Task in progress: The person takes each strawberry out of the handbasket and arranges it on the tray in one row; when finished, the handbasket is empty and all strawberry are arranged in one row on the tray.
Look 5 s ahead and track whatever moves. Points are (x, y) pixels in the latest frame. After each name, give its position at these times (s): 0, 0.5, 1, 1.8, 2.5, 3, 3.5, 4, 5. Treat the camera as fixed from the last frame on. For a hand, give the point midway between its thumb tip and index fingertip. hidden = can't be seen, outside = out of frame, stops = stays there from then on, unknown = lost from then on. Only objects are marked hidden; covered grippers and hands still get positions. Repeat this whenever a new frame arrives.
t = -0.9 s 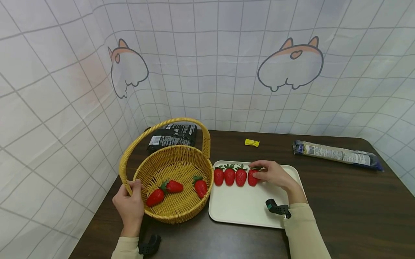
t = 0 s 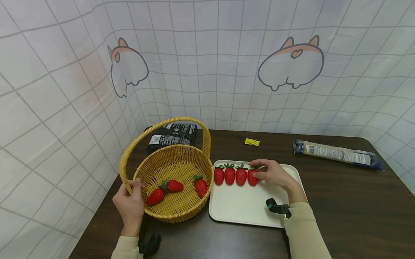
red strawberry: (156, 196) (156, 196) (156, 196) (156, 196) (156, 196) (154, 199) (157, 203) (160, 207) (176, 192)
right hand: (249, 168) (250, 168) (260, 157) (208, 166) (161, 183) (152, 187) (154, 193) (160, 205) (172, 190)

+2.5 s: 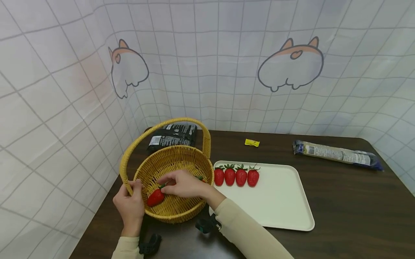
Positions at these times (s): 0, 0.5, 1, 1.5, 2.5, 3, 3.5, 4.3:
red strawberry: (156, 197) (155, 199) (157, 204) (160, 207) (176, 193) (198, 179) (231, 164) (261, 158)
right hand: (161, 184) (152, 188) (155, 193) (160, 205) (173, 191) (195, 177) (227, 160) (258, 150)

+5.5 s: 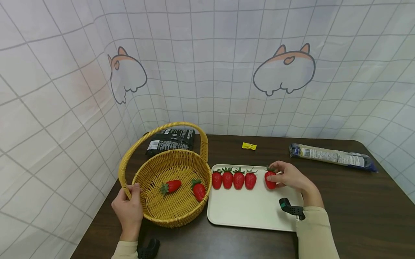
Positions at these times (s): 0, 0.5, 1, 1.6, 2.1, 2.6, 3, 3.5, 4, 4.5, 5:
red strawberry: (270, 180) (268, 179) (267, 179) (264, 179) stops
right hand: (265, 172) (262, 169) (261, 168) (260, 171) (258, 173) (267, 163) (250, 158) (207, 166) (174, 171) (167, 175) (165, 180)

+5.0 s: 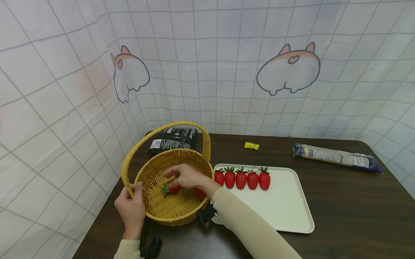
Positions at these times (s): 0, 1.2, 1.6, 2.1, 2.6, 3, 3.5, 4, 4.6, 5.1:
red strawberry: (174, 188) (175, 203) (177, 197) (204, 184) (226, 183) (242, 175) (258, 170) (280, 170) (283, 178) (279, 181)
right hand: (168, 179) (169, 201) (172, 196) (198, 177) (219, 175) (236, 167) (253, 163) (274, 163) (277, 171) (274, 173)

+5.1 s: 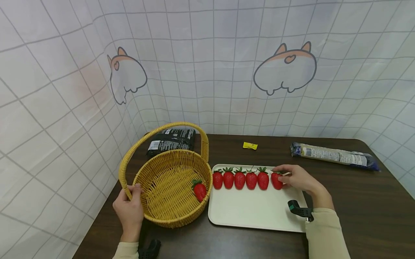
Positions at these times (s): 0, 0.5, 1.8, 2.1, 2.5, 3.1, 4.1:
right hand: (272, 173) (270, 174) (269, 173) (269, 172) (273, 164) (239, 162) (185, 188)

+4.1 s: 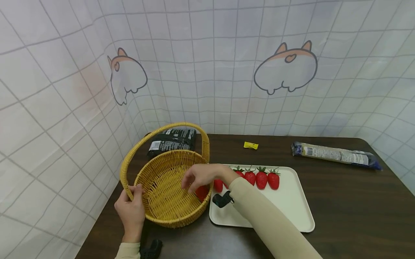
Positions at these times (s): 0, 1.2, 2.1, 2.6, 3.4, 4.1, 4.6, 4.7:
red strawberry: (202, 192) (196, 203) (187, 188) (210, 171) (252, 166) (277, 162) (287, 167) (289, 170)
right hand: (186, 188) (196, 200) (186, 187) (209, 167) (250, 161) (275, 154) (285, 157) (287, 159)

